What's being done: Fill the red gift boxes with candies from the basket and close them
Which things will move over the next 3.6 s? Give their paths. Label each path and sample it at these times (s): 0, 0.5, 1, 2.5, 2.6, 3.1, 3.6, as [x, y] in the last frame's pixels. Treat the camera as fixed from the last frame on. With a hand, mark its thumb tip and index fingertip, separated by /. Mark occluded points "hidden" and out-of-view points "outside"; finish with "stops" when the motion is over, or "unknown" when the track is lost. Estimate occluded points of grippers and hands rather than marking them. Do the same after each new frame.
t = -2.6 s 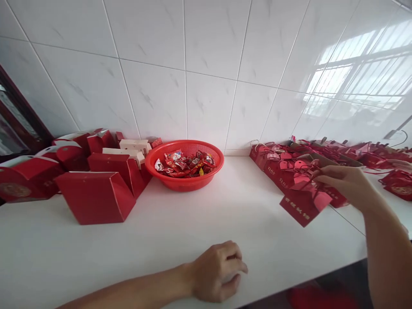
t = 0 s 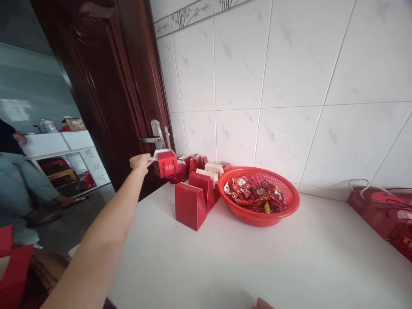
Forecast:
red gift box with white lining and cord handle: hidden [248, 198] [279, 237] [273, 265] [271, 265] [261, 255] [251, 272]

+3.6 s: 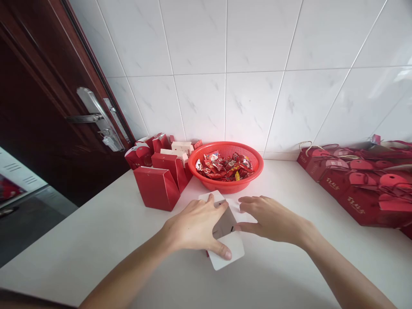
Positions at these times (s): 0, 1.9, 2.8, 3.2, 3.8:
red gift box with white lining and cord handle: [223, 233] [218, 216] stops
right hand: [236, 225]/[241, 219] [236, 202]/[237, 209] stops

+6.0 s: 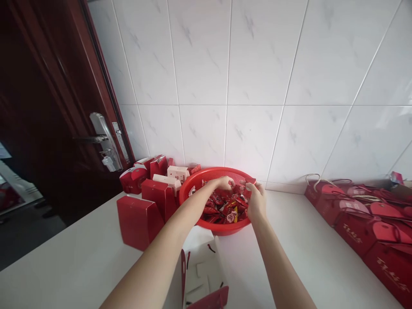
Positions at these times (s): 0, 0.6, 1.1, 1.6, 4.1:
bunch of small red wrapped candies: [250, 183] [248, 184] [248, 184] [240, 188] [248, 187]
left hand: [236, 180]/[235, 179] [225, 198]/[230, 185] [232, 188]/[227, 183] [233, 192]/[230, 183] unknown
right hand: [245, 183]/[250, 183] [244, 181]/[248, 184] [241, 182]/[246, 182] [235, 183]/[241, 186] [244, 184]/[247, 182]

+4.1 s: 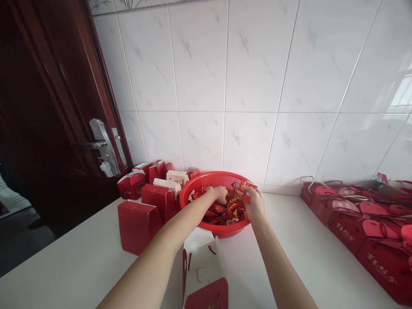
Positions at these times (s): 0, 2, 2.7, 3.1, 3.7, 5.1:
bunch of small red wrapped candies: [247, 190] [246, 192] [245, 191] [236, 193] [241, 185] [266, 178]
large red snack packet: hidden hidden [229, 183] [223, 188] [228, 187] [247, 175]
right hand: [243, 187]/[245, 185] [243, 187]/[245, 184] [241, 184]/[242, 185] [233, 185]/[231, 185] [231, 181]/[232, 183] [257, 170]/[254, 172]

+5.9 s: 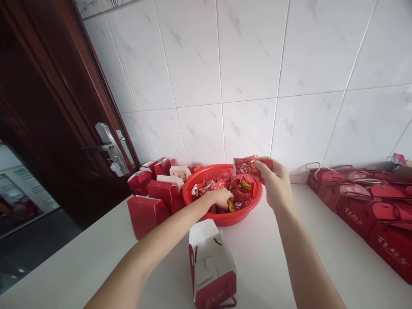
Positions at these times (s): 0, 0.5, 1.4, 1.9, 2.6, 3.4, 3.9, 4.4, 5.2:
large red snack packet: [245, 166] [243, 167] [240, 168] [241, 169] [244, 168] [244, 169] [241, 169] [241, 169] [239, 173]
left hand: [224, 211]/[229, 208] [223, 216]/[232, 208] [232, 216]/[245, 206] [233, 212]/[237, 213] [237, 187]/[227, 191] [232, 188]/[229, 191] unknown

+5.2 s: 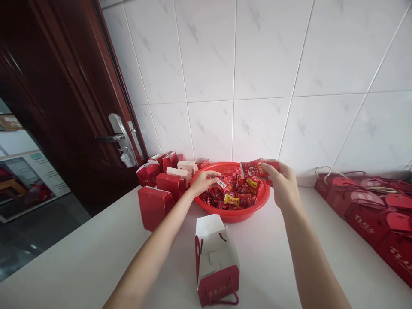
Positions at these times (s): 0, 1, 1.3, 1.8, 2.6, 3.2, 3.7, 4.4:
bunch of small red wrapped candies: [270, 169] [245, 179] [243, 178] [244, 188] [238, 194] [241, 189] [248, 184] [241, 192]
large red snack packet: [252, 170] [227, 183] [222, 185] [223, 207] [203, 278] stops
red candy with white label: [220, 184] [220, 188] [216, 189] [211, 184] [215, 189] [220, 189] [225, 180] [219, 173]
left hand: [220, 180]/[222, 177] [227, 179]/[226, 182] [222, 179]/[225, 181] [214, 187]/[221, 178] [216, 196]/[221, 167] [222, 188]/[227, 185] [221, 183]/[231, 177] [212, 178]/[212, 164]
right hand: [259, 162]/[259, 165] [235, 172]/[235, 177] [234, 174]/[232, 177] [229, 190]/[228, 197] [223, 192]/[227, 200] [226, 184]/[231, 191] [230, 180]/[237, 183] [230, 185]/[230, 173]

